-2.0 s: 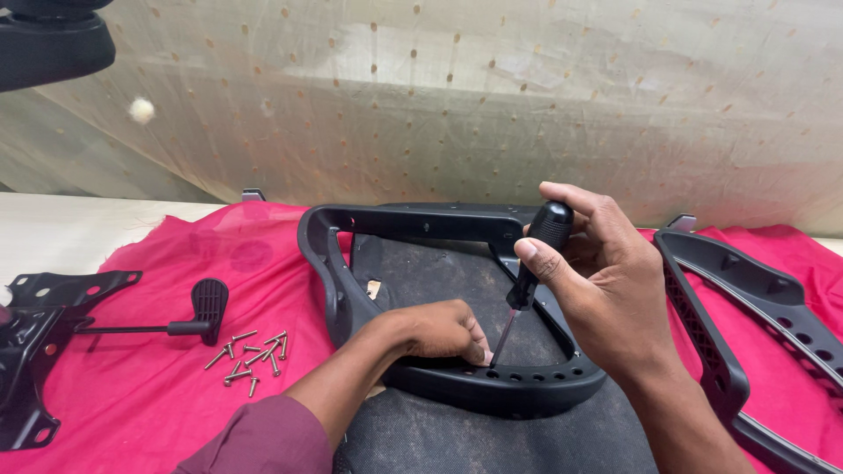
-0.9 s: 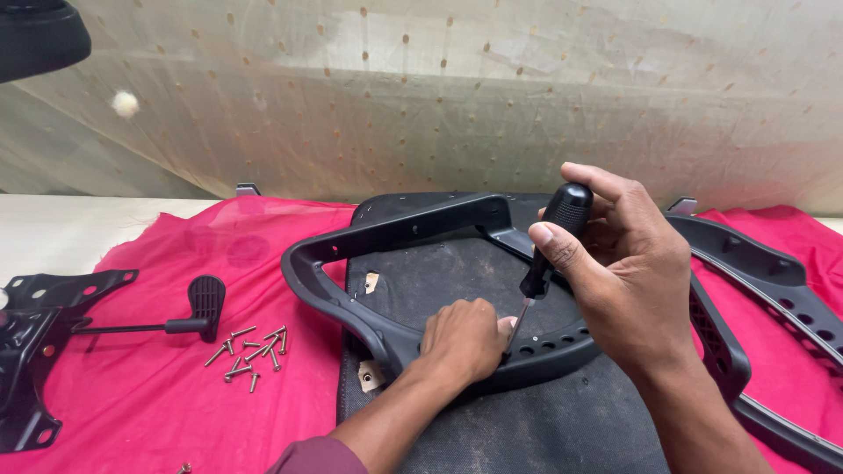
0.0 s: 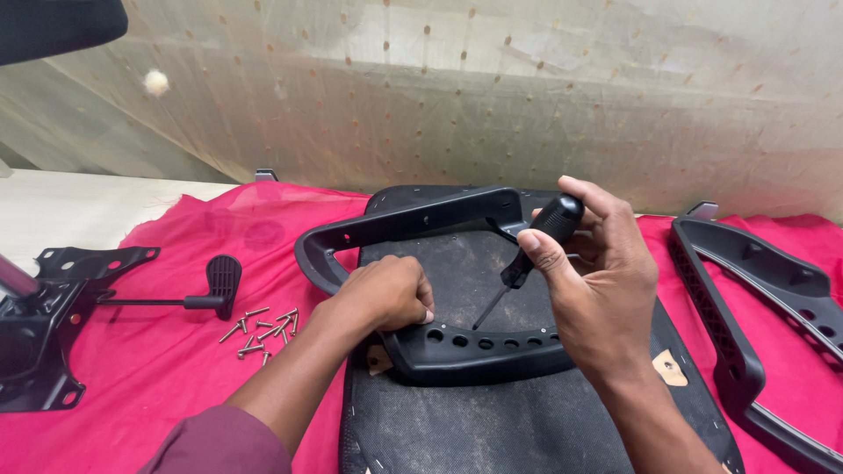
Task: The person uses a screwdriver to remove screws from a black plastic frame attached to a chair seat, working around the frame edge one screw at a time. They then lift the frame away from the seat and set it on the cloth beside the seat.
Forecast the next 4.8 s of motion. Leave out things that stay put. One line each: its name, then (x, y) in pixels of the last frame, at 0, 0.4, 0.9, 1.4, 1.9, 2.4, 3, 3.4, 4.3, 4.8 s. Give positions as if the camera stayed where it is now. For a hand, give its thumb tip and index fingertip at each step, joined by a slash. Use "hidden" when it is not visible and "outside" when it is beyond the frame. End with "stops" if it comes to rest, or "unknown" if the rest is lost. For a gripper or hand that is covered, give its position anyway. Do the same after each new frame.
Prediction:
black-handled screwdriver: (524, 261) (481, 257) (457, 254) (447, 255) (452, 257) (445, 256) (437, 257) (438, 257) (449, 256) (452, 256)
right hand: (524, 235)/(564, 182) (475, 238)/(506, 185) (450, 236)/(455, 177) (438, 227)/(442, 179) (446, 217)/(450, 176) (444, 217)/(442, 178) (429, 236)/(419, 186) (430, 223)/(423, 181) (446, 218)/(435, 181) (449, 211)/(445, 180)

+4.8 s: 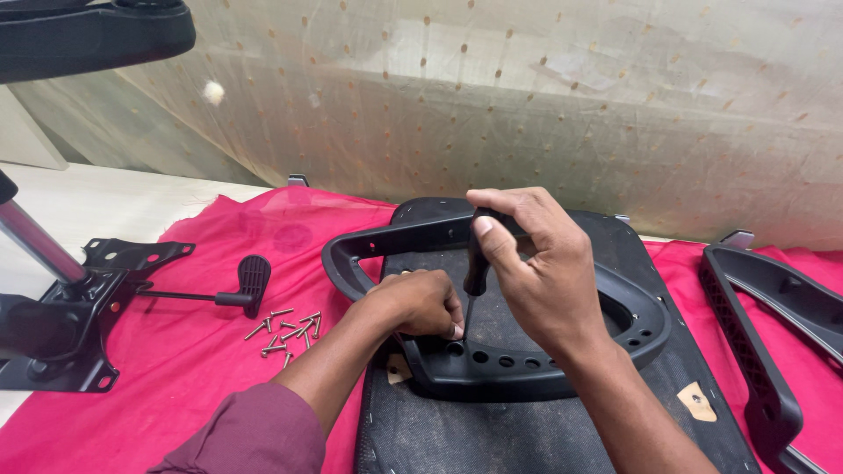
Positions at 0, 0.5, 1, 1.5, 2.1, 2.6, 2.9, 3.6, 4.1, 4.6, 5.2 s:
black-handled screwdriver: (477, 273) (485, 273) (482, 273) (483, 274) (493, 278) (507, 278) (516, 276) (517, 277) (514, 275) (513, 286) (512, 284)
black plastic armrest frame with holes: (494, 369) (492, 370) (490, 371) (497, 370) (533, 368) stops
left hand: (456, 338)/(454, 332) (453, 374)/(440, 336) (420, 408)/(436, 345) (436, 410)/(437, 354) (494, 421)/(481, 371) (493, 425)/(479, 368) (496, 428)/(479, 352) (495, 431)/(479, 361) (498, 429)/(477, 373) (482, 435)/(469, 369) (483, 436)/(485, 355)
right hand: (477, 228)/(474, 197) (485, 237)/(488, 198) (484, 235)/(486, 193) (479, 237)/(483, 192) (472, 254)/(479, 207) (494, 244)/(504, 202) (505, 241)/(520, 197) (517, 239)/(522, 196) (516, 230)/(516, 193) (511, 243)/(516, 207) (517, 240)/(514, 203)

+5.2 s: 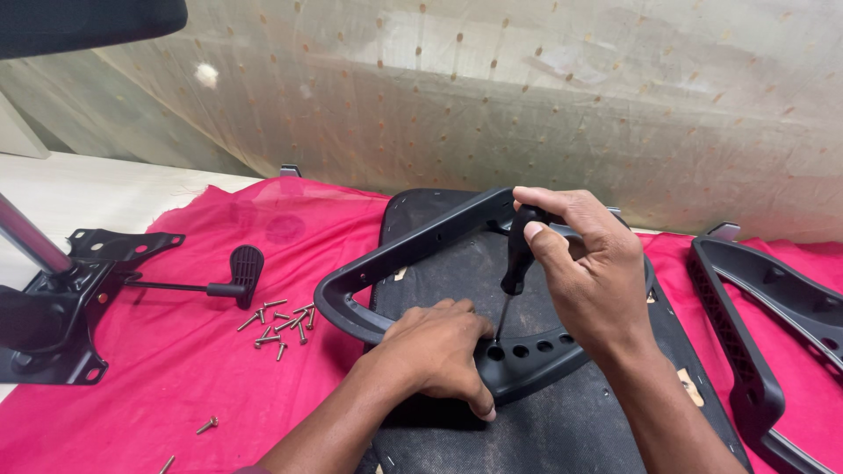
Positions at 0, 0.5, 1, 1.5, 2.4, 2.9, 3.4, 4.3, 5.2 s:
black-handled screwdriver: (516, 273) (516, 273) (519, 271) (523, 271) (514, 269) (516, 271) (520, 274) (500, 264) (449, 280)
black plastic armrest frame with holes: (532, 358) (532, 358) (532, 358) (531, 359) (531, 357) (531, 356) (530, 361) (536, 372) (527, 378)
right hand: (521, 228)/(519, 192) (519, 225)/(518, 192) (519, 227)/(526, 191) (531, 224)/(531, 184) (515, 225)/(516, 185) (511, 230)/(517, 188) (532, 231)/(524, 191) (497, 248)/(534, 181) (438, 272)/(457, 204)

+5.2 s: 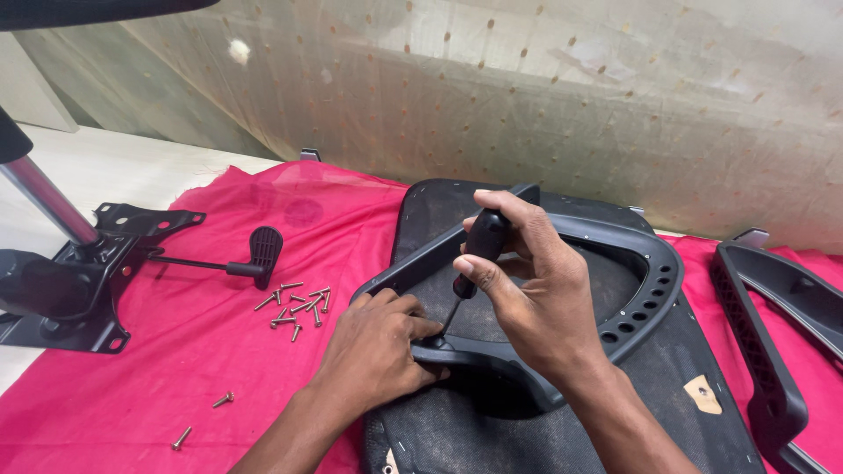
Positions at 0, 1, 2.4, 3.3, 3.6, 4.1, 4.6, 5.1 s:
black-handled screwdriver: (470, 273) (443, 280) (445, 288) stops
black plastic armrest frame with holes: (543, 375) (547, 371) (589, 361) (594, 359) stops
right hand: (459, 264)/(482, 195) (422, 262)/(420, 212) (433, 262)/(430, 217) (440, 256)/(438, 211) (429, 262)/(433, 210) (432, 261)/(439, 212) (437, 261)/(442, 213) (431, 264)/(437, 220)

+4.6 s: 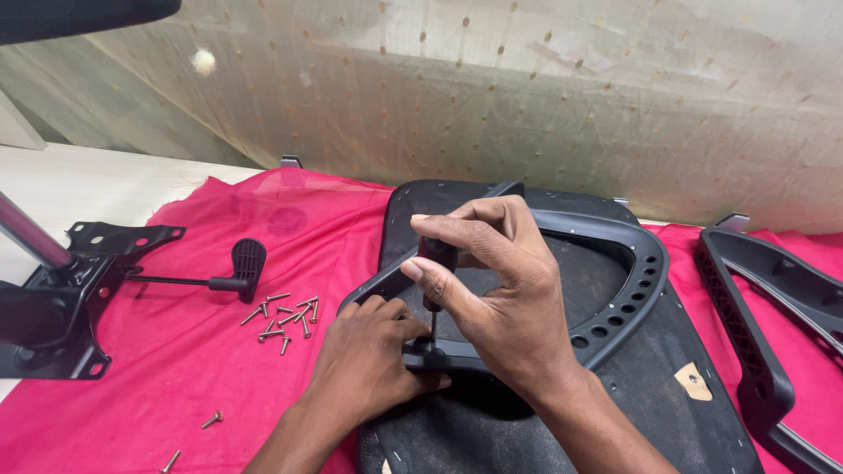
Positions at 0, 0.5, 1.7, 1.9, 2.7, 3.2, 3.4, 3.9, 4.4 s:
left hand: (445, 390)/(428, 331) (442, 386)/(429, 330) (421, 381)/(425, 334) (420, 380)/(424, 334) (419, 380)/(419, 336) (409, 374)/(412, 347) (411, 373)/(405, 353) (404, 370)/(400, 351) (410, 375)/(398, 352)
right hand: (419, 267)/(421, 218) (413, 270)/(417, 226) (416, 267)/(419, 224) (427, 259)/(426, 215) (428, 266)/(418, 221) (431, 261)/(424, 216) (415, 267)/(417, 222) (440, 249)/(437, 205) (440, 251)/(436, 210)

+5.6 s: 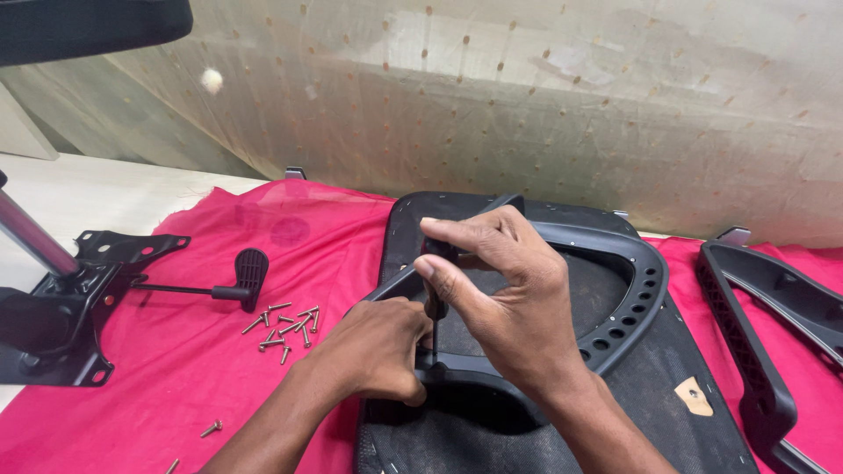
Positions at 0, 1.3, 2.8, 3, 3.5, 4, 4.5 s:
black-handled screwdriver: (435, 295) (456, 286) (481, 273) (519, 262) (652, 310) (652, 359) (661, 373)
black plastic armrest frame with holes: (591, 359) (603, 354) (546, 383) (546, 377) (551, 373) (536, 368) (530, 366)
left hand: (412, 391)/(405, 356) (410, 392)/(414, 346) (434, 404)/(431, 350) (446, 402)/(436, 356) (449, 393)/(445, 365) (429, 379)/(425, 353) (426, 373)/(422, 344)
right hand: (428, 267)/(430, 223) (459, 262)/(458, 210) (480, 260)/(528, 175) (526, 242)/(584, 173) (641, 241)/(657, 226) (614, 308)/(673, 302) (619, 314)/(630, 323)

